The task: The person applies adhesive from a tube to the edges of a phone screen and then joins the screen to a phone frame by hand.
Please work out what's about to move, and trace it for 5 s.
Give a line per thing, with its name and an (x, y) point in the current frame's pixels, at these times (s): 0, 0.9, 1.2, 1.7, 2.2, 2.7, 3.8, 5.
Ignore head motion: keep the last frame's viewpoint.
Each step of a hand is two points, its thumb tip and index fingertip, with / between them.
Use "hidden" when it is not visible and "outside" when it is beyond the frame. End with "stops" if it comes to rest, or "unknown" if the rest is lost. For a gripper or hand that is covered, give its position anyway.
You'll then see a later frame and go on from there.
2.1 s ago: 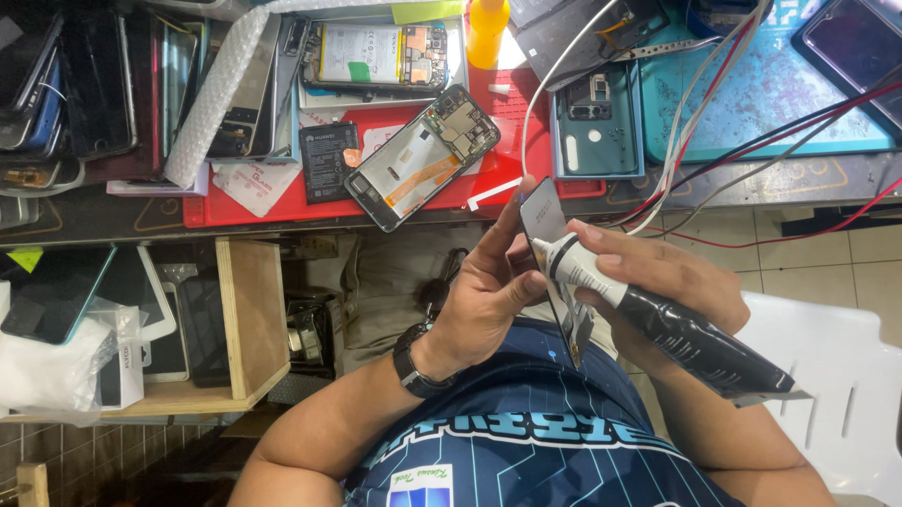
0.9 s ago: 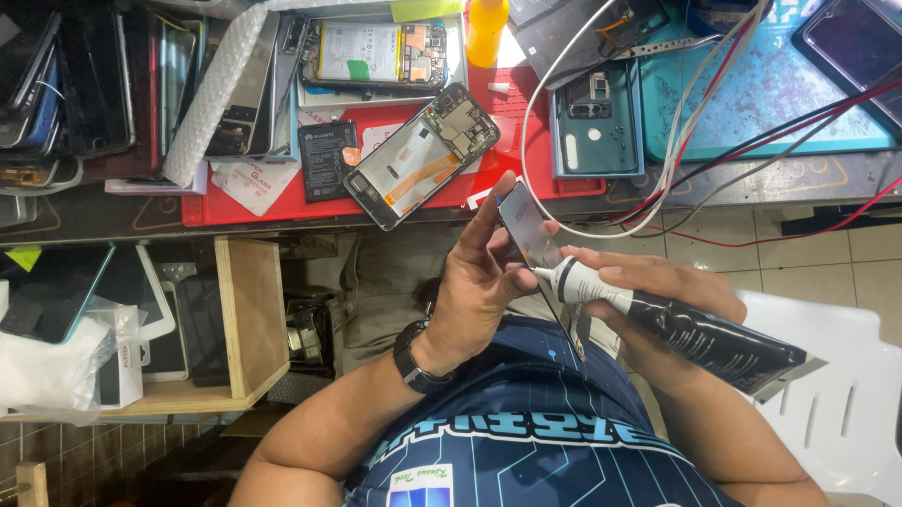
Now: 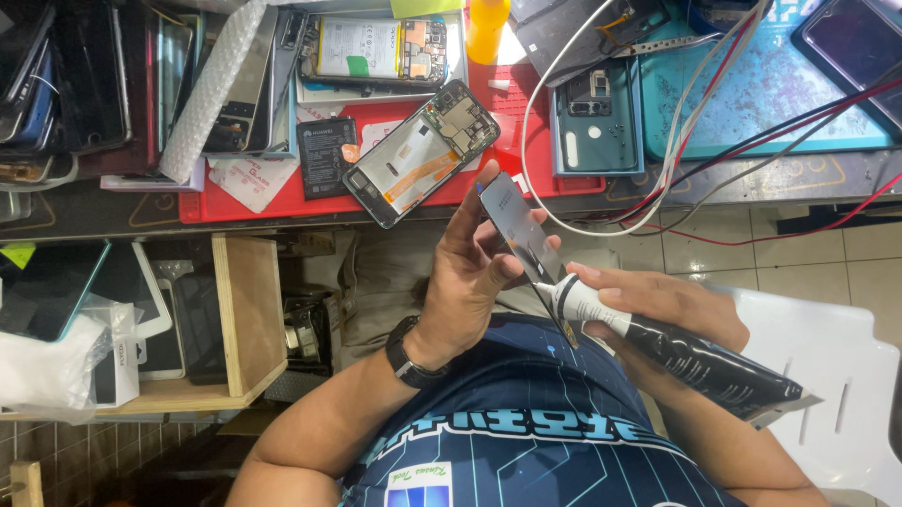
phone screen panel with flex cable: (530, 253) (517, 233) (511, 231) (495, 224) (488, 224) (487, 227) (497, 237) (498, 240)
black and white adhesive tube: (671, 348) (680, 367) (680, 373) (683, 380) (689, 392) (689, 403) (683, 414) (681, 413)
left hand: (516, 268)/(491, 167) (506, 255)/(462, 153) (496, 253)/(449, 148) (473, 245)/(429, 138) (458, 233)/(426, 138) (452, 238)/(425, 140) (445, 227)/(444, 141) (446, 229)/(447, 141)
right hand: (580, 324)/(602, 292) (586, 338)/(607, 304) (589, 345)/(609, 311) (593, 354)/(616, 319) (599, 371)/(627, 336) (611, 382)/(628, 350) (593, 398)/(625, 362) (593, 398)/(623, 361)

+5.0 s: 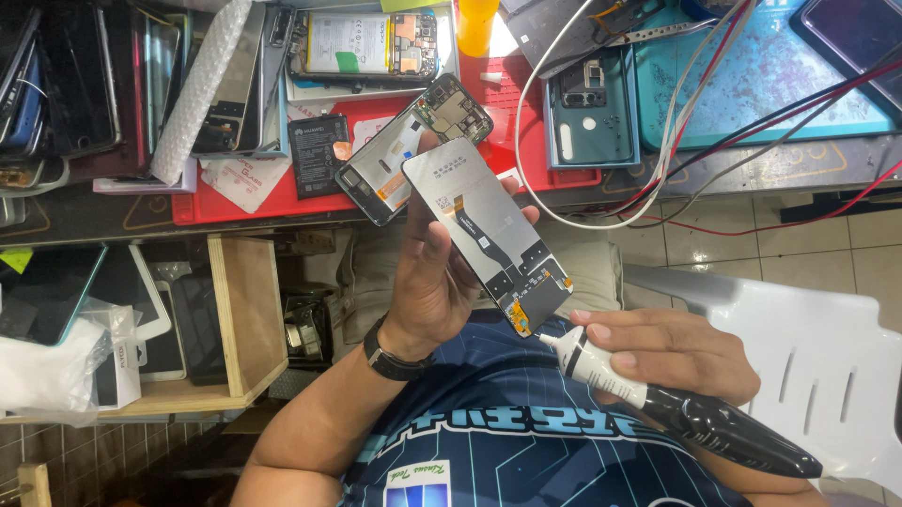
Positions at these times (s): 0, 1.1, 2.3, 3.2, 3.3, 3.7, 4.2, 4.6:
phone screen panel with flex cable: (488, 235) (482, 235) (213, 200) (406, 147) (461, 115) (297, 44) (322, 125) (338, 76)
black and white adhesive tube: (676, 407) (781, 366) (706, 312) (820, 368) (823, 360) (781, 329) (749, 321) (747, 314)
left hand: (432, 226)/(433, 136) (423, 224)/(428, 135) (131, 230)/(197, 132) (414, 195)/(312, 40) (469, 176)/(353, 1) (215, 34)/outside (259, 36)/(352, 49) (356, 26)/(325, 8)
right hand: (588, 393)/(617, 355) (753, 375)/(754, 322) (633, 320)/(636, 298) (762, 332)/(789, 312) (774, 326)/(786, 303) (726, 318)/(726, 295) (685, 314)/(683, 290) (686, 312)/(682, 288)

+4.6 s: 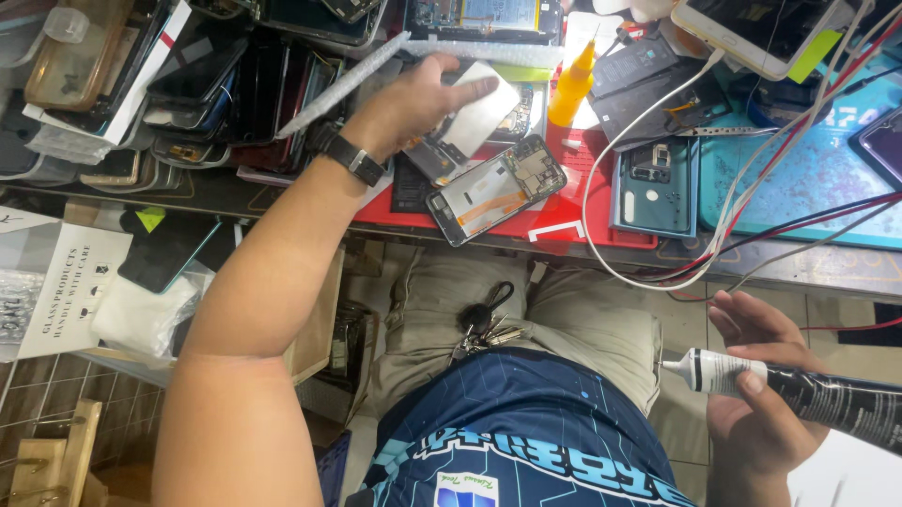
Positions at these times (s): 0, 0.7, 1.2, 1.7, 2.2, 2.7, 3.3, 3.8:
black and white adhesive tube: (801, 392) (787, 380) (802, 374) (700, 412) (651, 411) stops
phone frame with metal plate: (496, 190) (513, 182) (517, 192) (534, 209) (568, 248) stops
left hand: (487, 86)/(460, 70) (511, 236)/(495, 148) (511, 231)/(498, 142) (480, 214)/(560, 218) (515, 253)/(593, 265) (516, 256)/(595, 264) stops
right hand: (737, 378)/(736, 356) (736, 372)/(729, 350) (796, 383)/(768, 347) (613, 387)/(651, 350) (574, 390)/(600, 353) stops

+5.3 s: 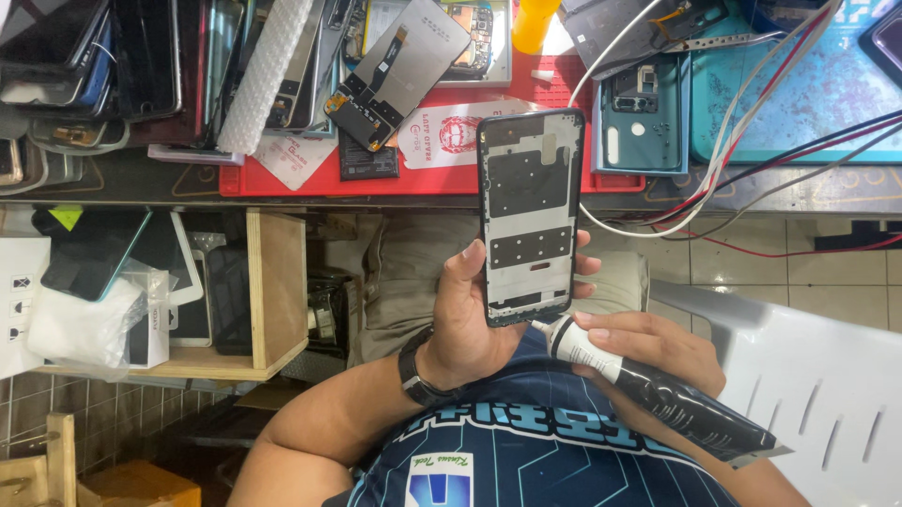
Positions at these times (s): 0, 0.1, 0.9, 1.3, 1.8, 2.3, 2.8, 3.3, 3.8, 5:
black and white adhesive tube: (655, 389) (657, 389) (674, 388) (683, 388) (762, 387) (778, 187) (684, 106) (746, 84) (588, 60) (548, 50)
phone frame with metal plate: (530, 217) (529, 217) (522, 221) (520, 220) (495, 206) (350, 171) (301, 171) (352, 181) (377, 191) (428, 194)
left hand: (473, 237)/(561, 223) (472, 238)/(560, 224) (464, 243)/(556, 223) (461, 242)/(555, 224) (439, 228)/(532, 207) (300, 214)/(381, 150) (249, 220)/(331, 152) (291, 216)/(383, 163) (310, 216)/(402, 172) (380, 232)/(466, 168)
right hand: (569, 365)/(594, 331) (570, 365)/(596, 332) (586, 359)/(612, 330) (594, 356)/(621, 330) (692, 356)/(720, 329) (689, 210)/(760, 177) (662, 126)/(715, 115) (708, 106)/(771, 94) (563, 57)/(627, 17) (463, 315)/(561, 174)

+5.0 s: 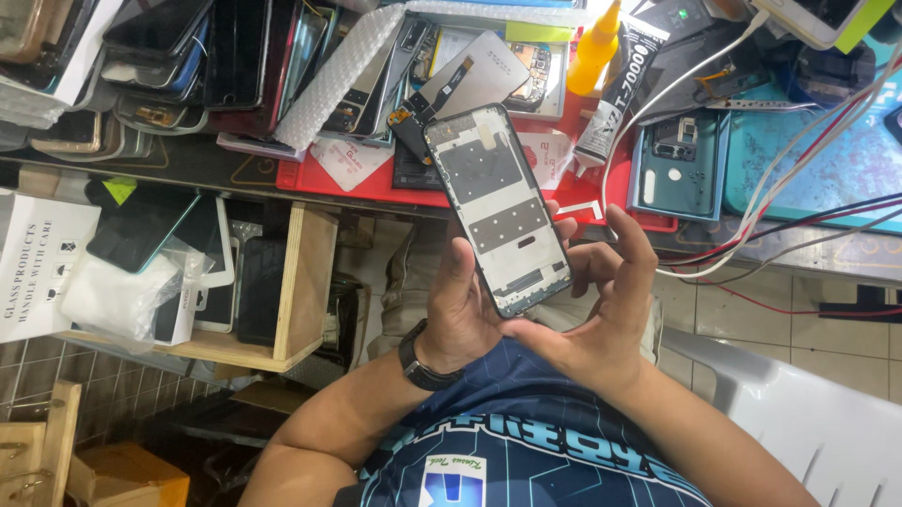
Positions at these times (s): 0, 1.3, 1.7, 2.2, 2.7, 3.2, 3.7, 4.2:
phone frame with metal plate: (495, 210) (488, 207) (485, 212) (445, 200) (449, 221) (501, 221) (521, 207) (527, 200)
left hand: (451, 238)/(528, 192) (446, 240)/(499, 180) (448, 252)/(492, 181) (402, 237)/(477, 180) (387, 240)/(485, 209) (454, 233)/(501, 225) (449, 212)/(476, 214) (459, 114)/(411, 12)
right hand: (504, 327)/(618, 209) (539, 316)/(632, 225) (518, 319)/(622, 221) (610, 255)/(611, 247) (581, 240)/(527, 243) (576, 263)/(534, 241) (556, 265)/(537, 236) (558, 255)/(558, 258)

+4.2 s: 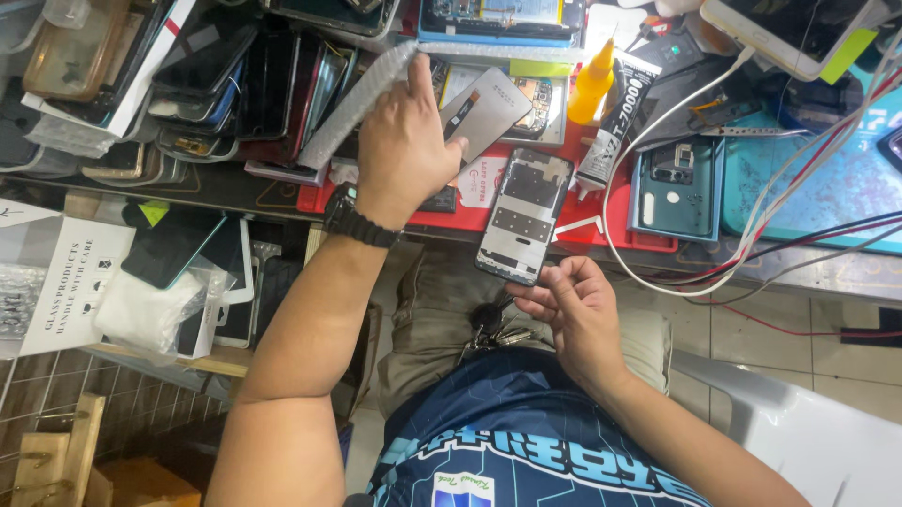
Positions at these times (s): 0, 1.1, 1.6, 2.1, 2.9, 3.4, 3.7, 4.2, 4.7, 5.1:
phone screen panel with flex cable: (478, 120) (475, 124) (604, 296) (610, 301) (673, 312) (678, 309) (655, 309) (597, 289) stops
phone frame with metal plate: (523, 217) (528, 208) (528, 208) (528, 208) (528, 202) (513, 201) (492, 200) (528, 228) (541, 238) (546, 236)
left hand: (461, 138)/(417, 48) (466, 149)/(458, 120) (583, 322)/(609, 278) (591, 338)/(563, 259) (568, 233)/(496, 125) (530, 228)/(471, 124) (491, 192)/(490, 151) (502, 248)/(507, 187) (521, 278)/(524, 201) (529, 279)/(519, 189)
right hand: (556, 270)/(557, 274) (582, 293)/(566, 298) (592, 313)/(582, 283) (633, 349)/(583, 302) (679, 371)/(650, 276) (657, 368)/(672, 279) (637, 365)/(685, 270) (596, 334)/(687, 234) stops

